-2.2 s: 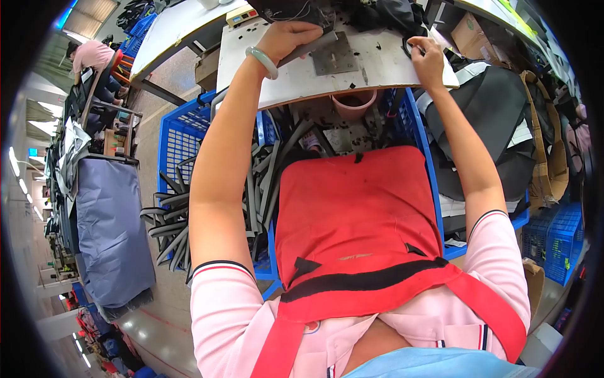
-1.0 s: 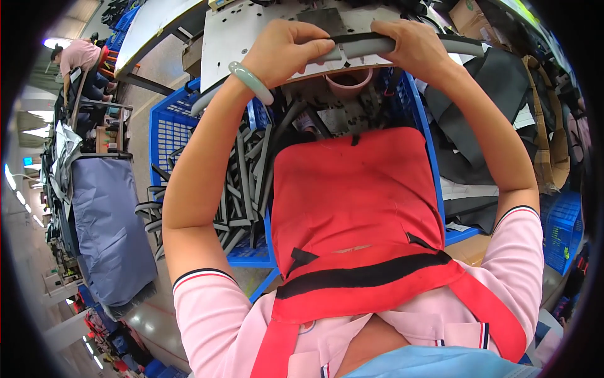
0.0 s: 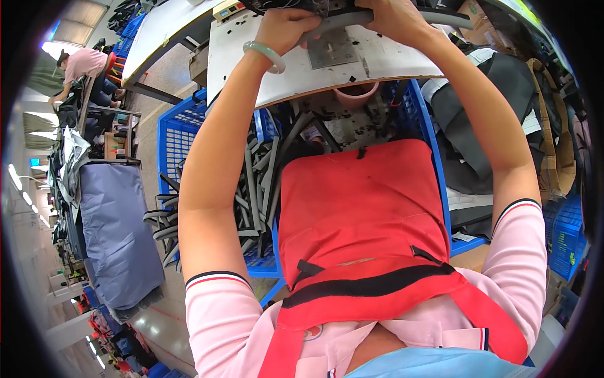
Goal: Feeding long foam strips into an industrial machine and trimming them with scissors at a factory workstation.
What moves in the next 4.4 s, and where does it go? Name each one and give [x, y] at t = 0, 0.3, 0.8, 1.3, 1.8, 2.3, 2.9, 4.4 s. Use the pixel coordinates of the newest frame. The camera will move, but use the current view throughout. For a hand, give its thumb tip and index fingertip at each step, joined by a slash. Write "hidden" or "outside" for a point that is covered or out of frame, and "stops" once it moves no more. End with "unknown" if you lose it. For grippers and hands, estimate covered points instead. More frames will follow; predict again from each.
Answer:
long gray foam strip chain: [307, 33] [288, 96] [290, 113] [315, 43] [302, 34] [376, 72] [319, 62] [292, 103]
bunch of gray foam strips: [398, 17] [399, 51] [422, 70] [422, 34] [411, 17] [388, 106] [422, 60] [422, 65]
left hand: [320, 21]/[319, 20] [320, 32]/[313, 29] [323, 92]/[323, 101] [316, 38]/[311, 36] [309, 24]/[307, 24] [371, 56]/[370, 63] [326, 59]/[321, 56] [309, 47]/[305, 51]
right hand: [363, 18]/[365, 10] [371, 55]/[360, 41] [380, 81]/[374, 56] [378, 45]/[381, 26] [370, 25]/[377, 10] [335, 141]/[336, 137] [396, 65]/[386, 34] [361, 88]/[351, 71]

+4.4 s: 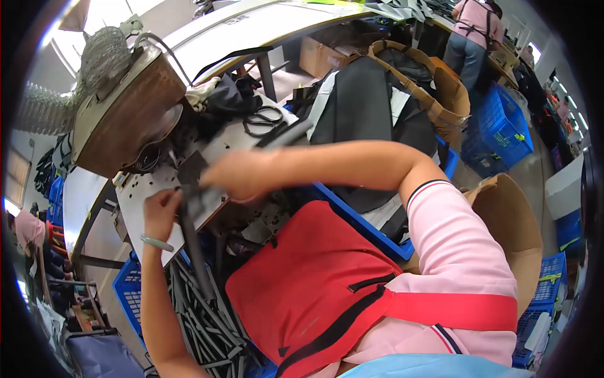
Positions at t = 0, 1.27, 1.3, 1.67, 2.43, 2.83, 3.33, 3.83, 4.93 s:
black-handled scissors: [259, 121] [259, 121] [259, 121] [259, 121] [259, 121] [259, 121] [259, 121] [261, 130] [243, 215]
long gray foam strip chain: [193, 241] [192, 192] [193, 189] [184, 186] [157, 261] [159, 259] [159, 275] [159, 280] [174, 287]
bunch of gray foam strips: [260, 153] [270, 127] [269, 123] [260, 120] [306, 124] [493, 242] hidden hidden hidden
left hand: [181, 193]/[182, 196] [188, 193]/[189, 194] [189, 189]/[190, 190] [184, 179]/[185, 180] [169, 208]/[172, 210] [165, 209]/[167, 211] [170, 208]/[170, 207] [170, 208]/[171, 207] [202, 207]/[203, 204]
right hand: [228, 204]/[215, 195] [251, 152]/[232, 120] [252, 150]/[234, 118] [241, 142]/[229, 115] [315, 140]/[311, 112] [492, 206]/[491, 187] [269, 195]/[263, 191] [283, 130]/[287, 124] [244, 227]/[249, 219]

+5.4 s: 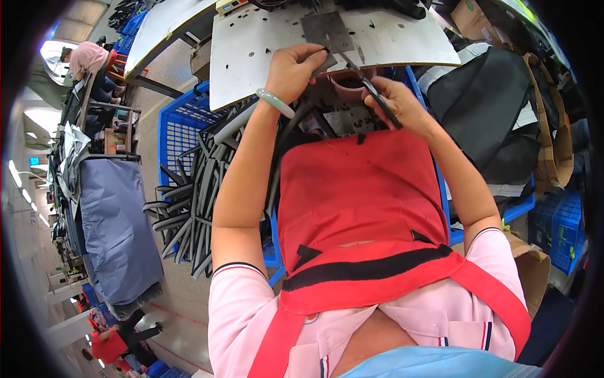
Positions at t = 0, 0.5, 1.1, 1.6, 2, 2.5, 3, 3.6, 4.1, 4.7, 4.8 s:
black-handled scissors: [373, 92] [394, 27] [407, 34] stops
long gray foam strip chain: [238, 121] [222, 77] [325, 72] [326, 102] [344, 88] [334, 134] [390, 131] [365, 155] [300, 177] [231, 82] [230, 81]
bunch of gray foam strips: hidden hidden hidden hidden hidden hidden hidden hidden [403, 139] [403, 24] [402, 22]
left hand: [324, 53]/[325, 54] [311, 6]/[307, 3] [326, 57]/[324, 53] [306, 56]/[310, 52] [343, 70]/[337, 63] [314, 78]/[327, 80] [393, 114]/[389, 106] [339, 166]/[336, 165] [345, 154]/[343, 168] [327, 29]/[323, 28] [326, 27]/[321, 25]
right hand: [364, 98]/[366, 97] [404, 32]/[407, 23] [291, 148]/[275, 135] [291, 196]/[280, 173] [284, 213]/[276, 187] [279, 219]/[276, 188] [345, 177]/[351, 169] [396, 151]/[399, 165] [386, 154]/[374, 132] [373, 32]/[360, 7] [369, 30]/[359, 5]

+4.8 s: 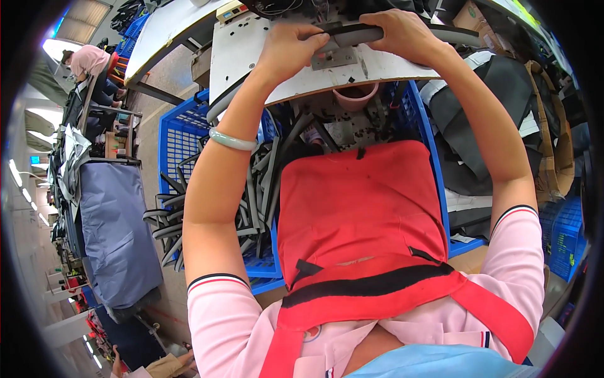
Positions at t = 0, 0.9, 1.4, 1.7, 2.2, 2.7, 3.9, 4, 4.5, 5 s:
long gray foam strip chain: [229, 94] [272, 88] [310, 126] [328, 66] [323, 39] [282, 48] [326, 37] [325, 33] [312, 34] [314, 102]
bunch of gray foam strips: [406, 34] [416, 40] [421, 81] [424, 53] [415, 26] [404, 13] [420, 28] [417, 24] [418, 33] [414, 70]
left hand: [328, 39]/[323, 37] [311, 33]/[305, 37] [344, 101]/[343, 112] [332, 61]/[330, 58] [324, 31]/[322, 31] [293, 19]/[300, 26] [326, 33]/[322, 32] [320, 29]/[318, 29] [319, 24]/[315, 28] [318, 80]/[318, 81]
right hand: [372, 42]/[362, 15] [383, 45]/[374, 22] [378, 103]/[372, 83] [388, 62]/[387, 43] [377, 39]/[385, 24] [376, 20]/[382, 5] [396, 40]/[398, 21] [393, 35]/[395, 16] [402, 41]/[398, 21] [391, 82]/[381, 59]

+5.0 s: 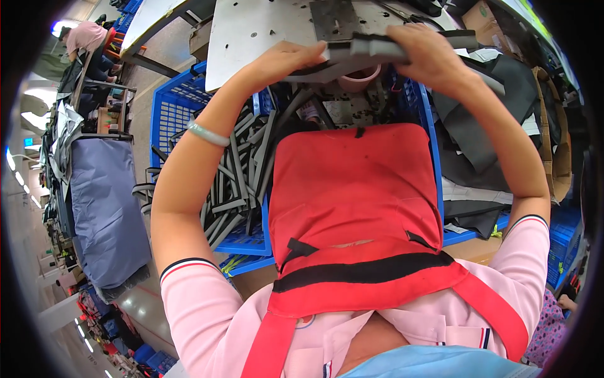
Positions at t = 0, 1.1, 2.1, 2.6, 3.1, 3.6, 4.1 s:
long gray foam strip chain: [316, 74] [320, 5] [327, 50] [327, 12] [316, 3] [260, 35] [255, 29]
bunch of gray foam strips: [422, 51] [434, 5] [436, 44] [436, 20] [449, 27] [494, 146] [480, 298]
left hand: [322, 51]/[322, 53] outside/[321, 2] [331, 44]/[328, 43] [329, 7]/[324, 6] outside [259, 30]/[258, 34] [259, 26]/[253, 26]
right hand: [397, 60]/[389, 37] [414, 13]/outside [422, 60]/[416, 34] [416, 23]/[416, 7] [424, 19]/[424, 5] [510, 138]/[504, 123] [537, 270]/[542, 263]

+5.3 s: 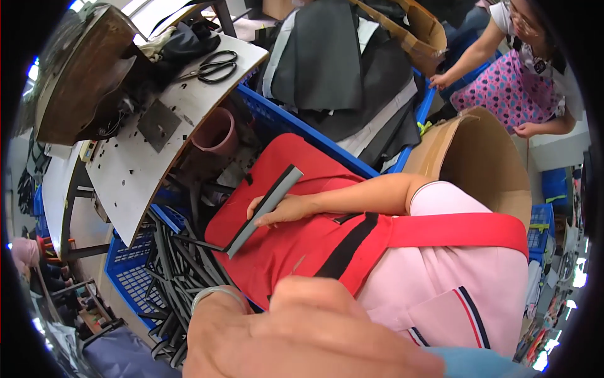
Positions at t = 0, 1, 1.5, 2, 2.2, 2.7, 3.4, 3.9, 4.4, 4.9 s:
long gray foam strip chain: [193, 242] [230, 212] [220, 211] [121, 216] [119, 211] [118, 212] [202, 115] [202, 208] [152, 128] [146, 122]
bunch of gray foam strips: [265, 210] [284, 152] [262, 165] [202, 77] [199, 70] [190, 65] [217, 135] [218, 96] [204, 62] [192, 60]
left hand: outside [235, 212]/[233, 208] [221, 191]/[226, 190] [152, 130]/[150, 129] [150, 120]/[151, 120] [143, 115]/[144, 115] [193, 97]/[193, 99] [203, 174]/[210, 177] [149, 127]/[148, 127] [143, 119]/[143, 119]
right hand: [257, 222]/[251, 217] [281, 149]/[274, 154] [251, 185]/[230, 175] [185, 106]/[173, 94] [180, 99]/[167, 85] [169, 95]/[167, 85] [189, 200]/[178, 197] [207, 138]/[199, 119] [187, 101]/[179, 83] [176, 97]/[169, 73]

